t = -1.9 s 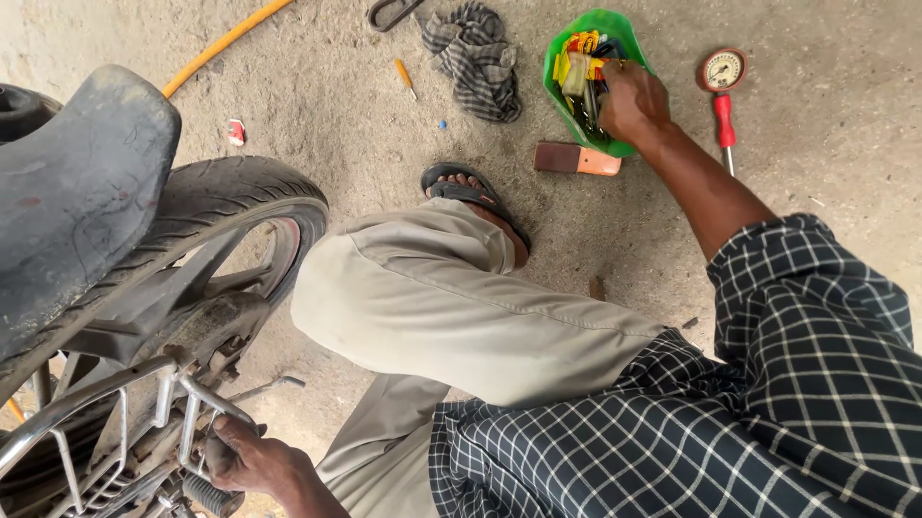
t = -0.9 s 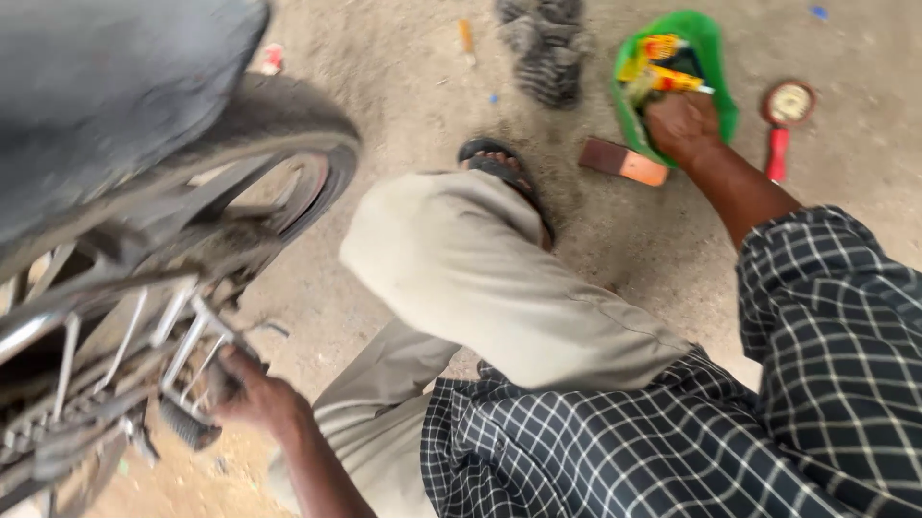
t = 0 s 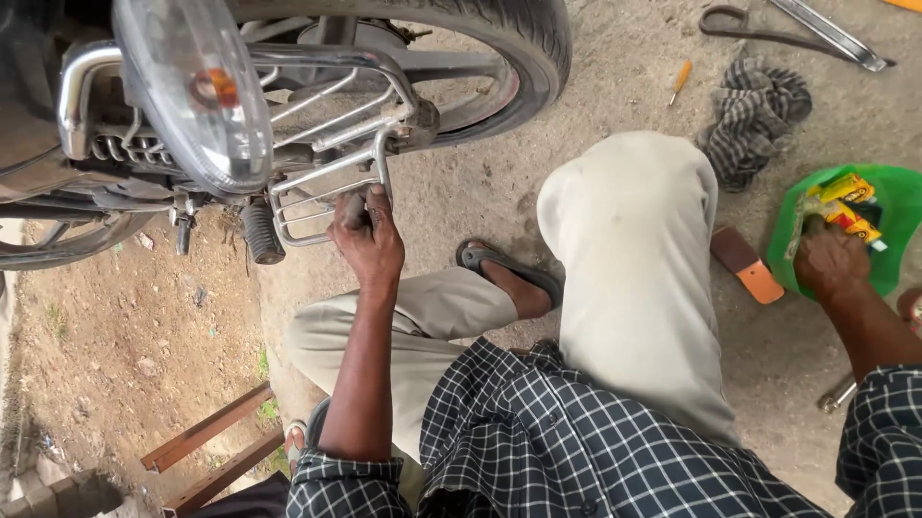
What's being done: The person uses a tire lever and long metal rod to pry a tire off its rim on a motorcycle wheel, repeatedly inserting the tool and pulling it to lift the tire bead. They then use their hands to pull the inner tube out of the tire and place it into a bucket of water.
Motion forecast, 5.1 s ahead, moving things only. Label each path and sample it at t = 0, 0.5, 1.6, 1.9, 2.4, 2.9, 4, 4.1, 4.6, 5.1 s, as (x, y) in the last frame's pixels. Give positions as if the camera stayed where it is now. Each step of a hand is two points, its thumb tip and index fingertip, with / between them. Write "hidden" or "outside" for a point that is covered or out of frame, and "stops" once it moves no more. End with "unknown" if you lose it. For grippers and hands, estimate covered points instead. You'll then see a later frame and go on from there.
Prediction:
small metal wrench: hidden hidden (530, 222) (475, 255) (504, 145) hidden hidden hidden hidden hidden
small dark grey pad: (353, 210) (354, 205) (432, 244) (430, 245) hidden hidden hidden hidden hidden hidden
left hand: (376, 186)/(377, 215) (377, 179)/(376, 216) (443, 251)/(442, 233) (444, 255)/(439, 237) (339, 232)/(321, 215) (344, 226)/(327, 205) (352, 230)/(339, 210) stops
right hand: (803, 241)/(808, 231) (819, 256)/(811, 240) (565, 213)/(559, 204) (476, 263)/(476, 261) (502, 150)/(504, 147) (506, 130)/(507, 127) (546, 122)/(539, 113) (564, 118)/(557, 109) (516, 166)/(512, 154) (480, 141)/(479, 126)

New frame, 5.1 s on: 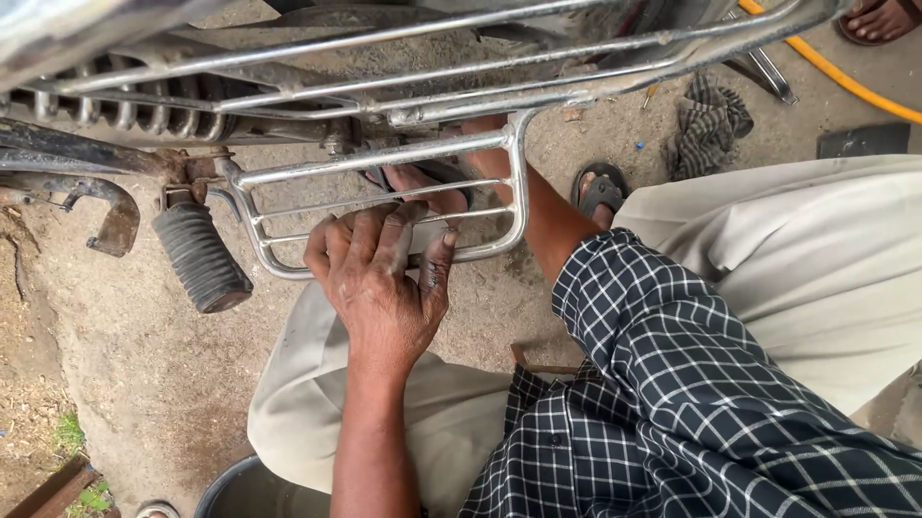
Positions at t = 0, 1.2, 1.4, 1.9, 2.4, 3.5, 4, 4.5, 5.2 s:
right hand: (452, 117)/(451, 99) (449, 108)/(445, 106) (443, 101)/(441, 97) (477, 145)/(478, 139) (451, 112)/(443, 103) (452, 89)/(445, 92) (427, 74)/(420, 80) (444, 92)/(433, 81) (522, 101)/(535, 78)

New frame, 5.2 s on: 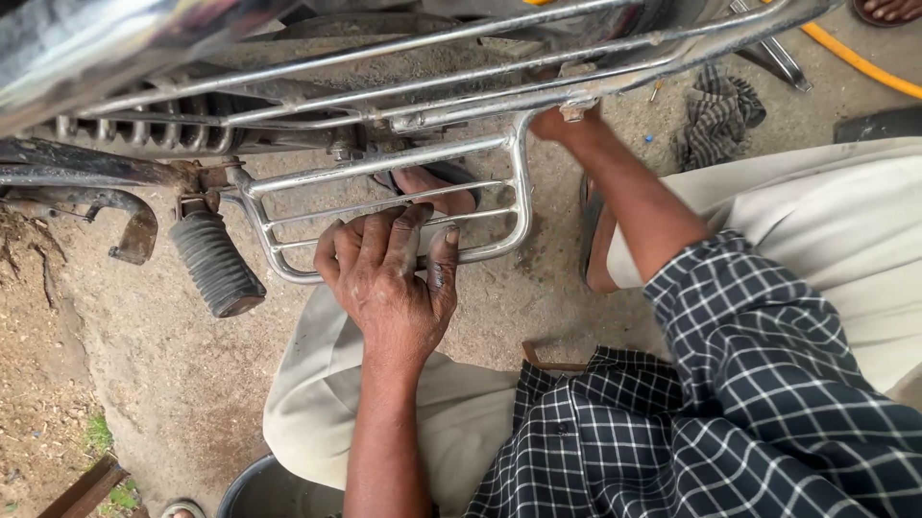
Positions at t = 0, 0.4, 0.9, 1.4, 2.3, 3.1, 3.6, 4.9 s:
right hand: (526, 97)/(539, 74) (508, 117)/(511, 117) (464, 112)/(466, 107) (492, 109)/(497, 93) (467, 111)/(469, 103) (520, 115)/(524, 115) (472, 114)/(470, 113) (464, 120)/(461, 117)

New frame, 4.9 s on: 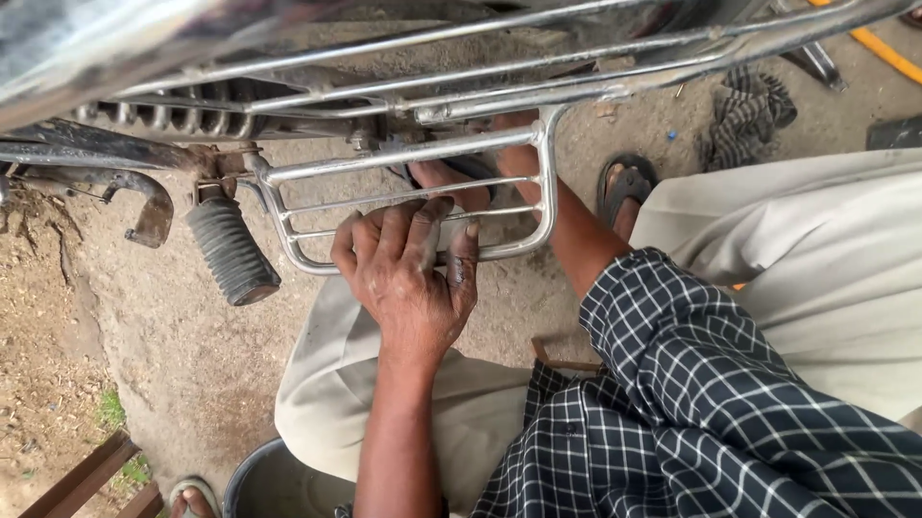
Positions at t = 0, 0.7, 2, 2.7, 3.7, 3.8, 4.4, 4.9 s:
right hand: (487, 110)/(483, 106) (544, 112)/(550, 108) (522, 99)/(528, 97) (478, 94)/(480, 86) (494, 126)/(491, 128) (491, 106)/(487, 107) (520, 106)/(527, 101) (490, 129)/(487, 129)

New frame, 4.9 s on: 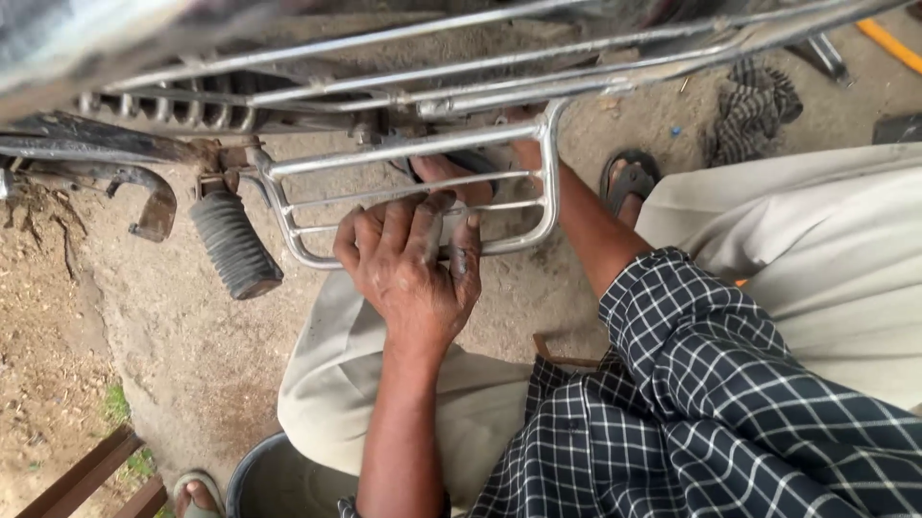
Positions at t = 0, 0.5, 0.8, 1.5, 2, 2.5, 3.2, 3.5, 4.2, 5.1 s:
right hand: (495, 120)/(492, 120) (477, 81)/(473, 73) (477, 84)/(481, 64) (500, 116)/(500, 105) (471, 70)/(471, 52) (546, 95)/(549, 83) (497, 83)/(497, 64) (472, 76)/(470, 43) (546, 80)/(549, 66) (499, 78)/(495, 62)

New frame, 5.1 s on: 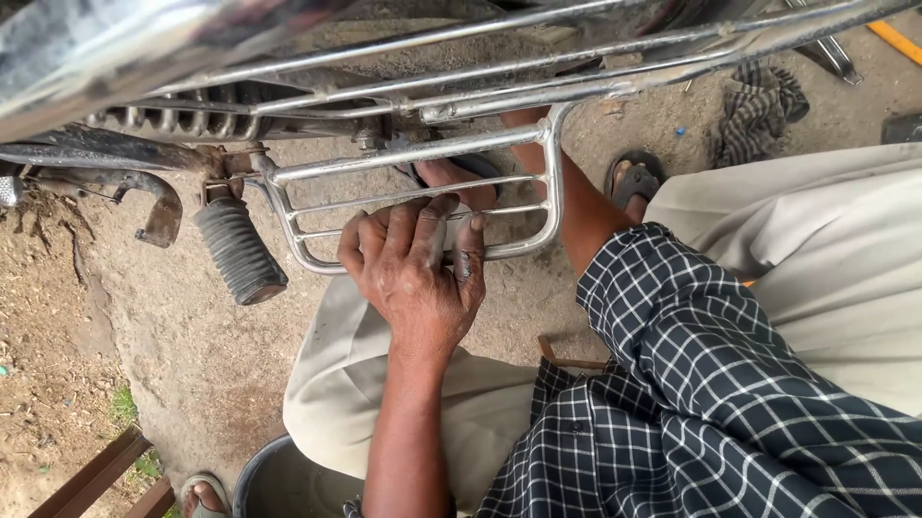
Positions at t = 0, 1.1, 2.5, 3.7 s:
left hand: (471, 218)/(448, 196) (449, 219)/(435, 217) (529, 57)/(513, 75) (540, 57)/(538, 54)
right hand: (499, 77)/(495, 61) (690, 73)/(714, 19) (668, 80)/outside (670, 71)/(671, 19)

